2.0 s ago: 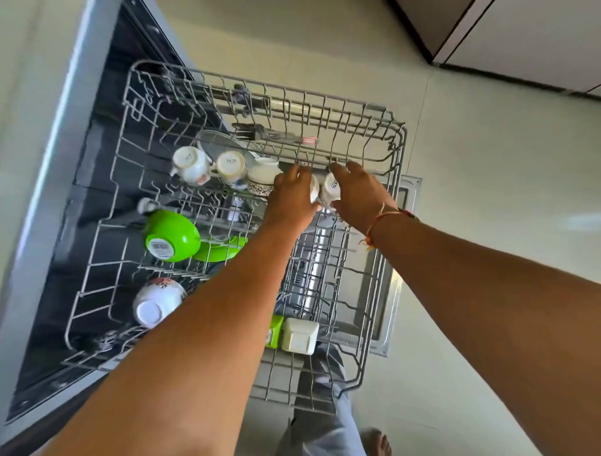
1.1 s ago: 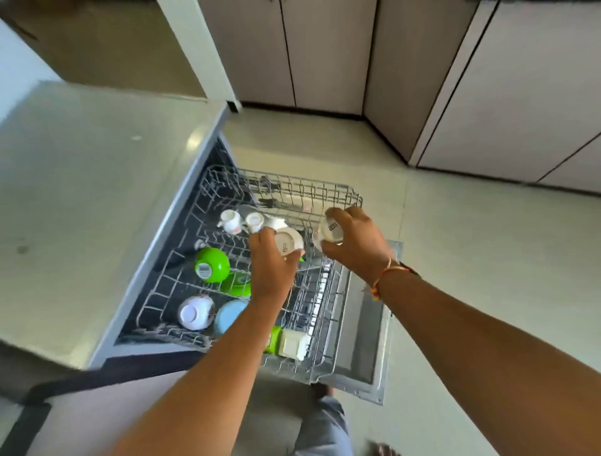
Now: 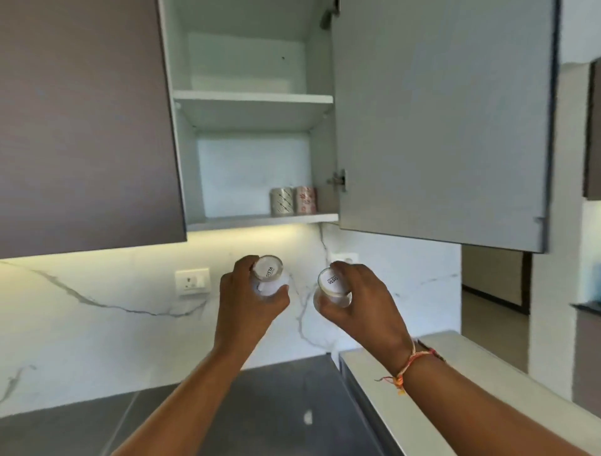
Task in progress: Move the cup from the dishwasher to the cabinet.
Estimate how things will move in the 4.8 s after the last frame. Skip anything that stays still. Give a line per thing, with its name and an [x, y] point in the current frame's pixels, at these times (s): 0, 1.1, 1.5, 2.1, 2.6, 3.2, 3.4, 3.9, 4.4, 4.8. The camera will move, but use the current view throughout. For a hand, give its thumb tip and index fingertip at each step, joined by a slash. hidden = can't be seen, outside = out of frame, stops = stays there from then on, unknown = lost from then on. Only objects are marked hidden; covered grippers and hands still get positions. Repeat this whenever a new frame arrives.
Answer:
small white cup with dark pattern: [268, 275] [243, 207] [244, 210] [252, 207] [247, 205] stops
small plain white cup: [334, 286] [271, 207] [268, 207] [264, 206] stops
left hand: [290, 291]/[266, 262] [252, 205]/[237, 196] [253, 206]/[237, 199] [251, 211]/[249, 208] [249, 210]/[249, 213] [252, 206]/[247, 203] [249, 203]/[240, 196] [275, 249]/[269, 229] [377, 383]/[363, 343] outside
right hand: [318, 297]/[328, 272] [261, 202]/[274, 198] [260, 204]/[273, 195] [270, 206]/[269, 208] [268, 208]/[266, 209] [265, 199]/[268, 198] [258, 198]/[263, 192] [282, 238]/[291, 224] [393, 377]/[407, 352] outside

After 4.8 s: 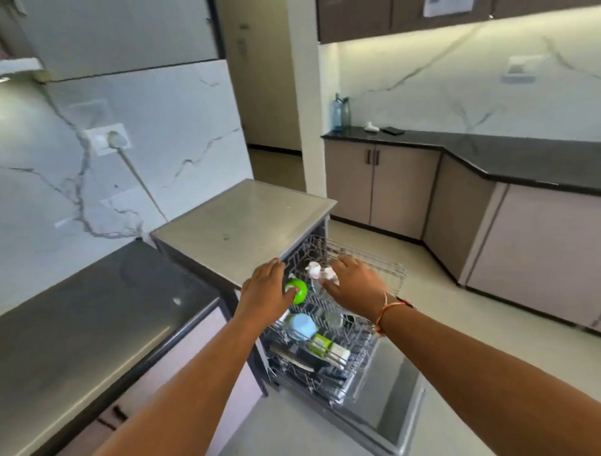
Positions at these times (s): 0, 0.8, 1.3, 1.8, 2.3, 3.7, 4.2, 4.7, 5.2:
white cup with blue motif: hidden [331, 269] [331, 269] [331, 273] [334, 266] [38, 215] outside outside outside
white cup with patterned band: [329, 274] [329, 274] [329, 274] [343, 275] [351, 269] [132, 176] outside outside outside
left hand: [297, 285]/[282, 261] [356, 279]/[345, 270] [337, 273]/[328, 267] [335, 277]/[328, 268] [339, 269]/[333, 263] [76, 218]/[14, 194] outside outside outside
right hand: [321, 280]/[329, 265] [377, 276]/[385, 271] [346, 273]/[355, 275] [336, 273]/[350, 275] [344, 273]/[354, 270] [114, 199]/[124, 167] outside outside outside

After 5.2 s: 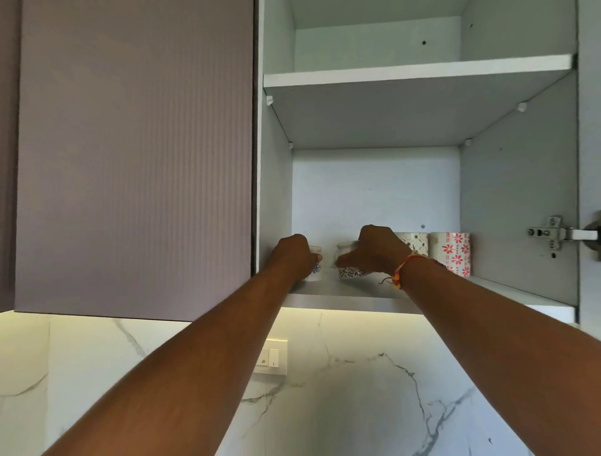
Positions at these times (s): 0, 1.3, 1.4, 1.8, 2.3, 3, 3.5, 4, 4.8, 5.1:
white cup with patterned band: [348, 260] [328, 261] [327, 260] stops
left hand: [322, 256]/[303, 253] [314, 269]/[312, 261] [312, 268]/[310, 262] [315, 272]/[311, 269] [339, 261]/[328, 262] outside unknown
right hand: [334, 262]/[360, 252] [339, 260]/[337, 261] [340, 259]/[337, 260] [343, 267]/[331, 260] [336, 249]/[345, 240] outside/[517, 452] unknown

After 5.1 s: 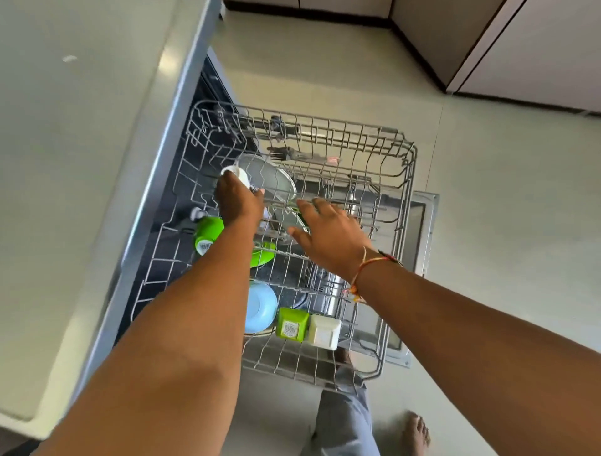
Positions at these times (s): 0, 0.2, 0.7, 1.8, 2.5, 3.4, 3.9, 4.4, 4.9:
left hand: [260, 189]/[227, 174] [252, 185]/[221, 171] [249, 173]/[222, 169] unknown

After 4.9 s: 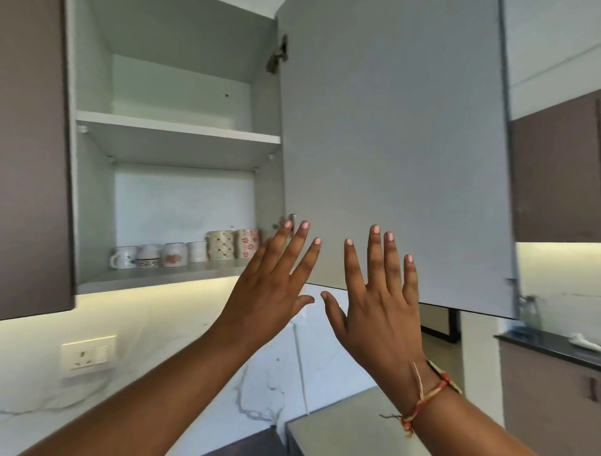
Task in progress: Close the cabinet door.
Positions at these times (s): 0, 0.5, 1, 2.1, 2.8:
cabinet door with paper drawing: [390, 141] [398, 124] [331, 130] [182, 157] [154, 169]
plain ribbed brown cabinet door: [34, 155] [34, 155] [34, 155] [34, 155] outside
left hand: [313, 297]/[312, 237] [452, 331]/[464, 243] [360, 354]/[353, 262] [98, 323]/[66, 272] outside
right hand: [328, 290]/[357, 241] [480, 272]/[517, 232] [367, 327]/[358, 256] [79, 325]/[75, 276] [81, 327]/[86, 281]

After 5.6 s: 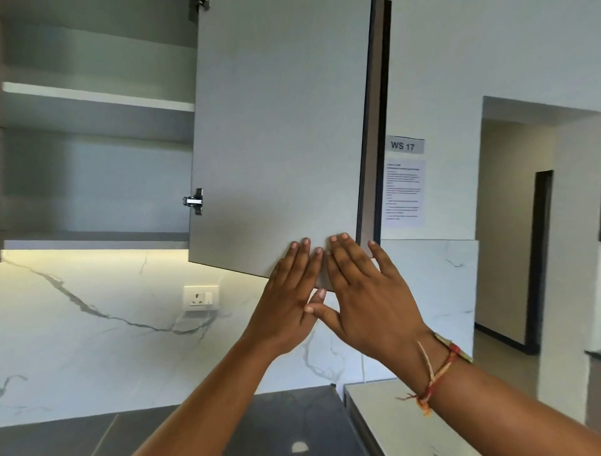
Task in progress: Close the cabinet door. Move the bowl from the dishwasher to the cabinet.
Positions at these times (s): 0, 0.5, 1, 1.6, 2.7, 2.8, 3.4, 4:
plain ribbed brown cabinet door: [280, 132] [274, 161] [269, 202] hidden hidden hidden hidden hidden
right hand: [310, 300]/[326, 246] [320, 306]/[339, 269] [341, 338]/[362, 309] outside outside outside outside outside

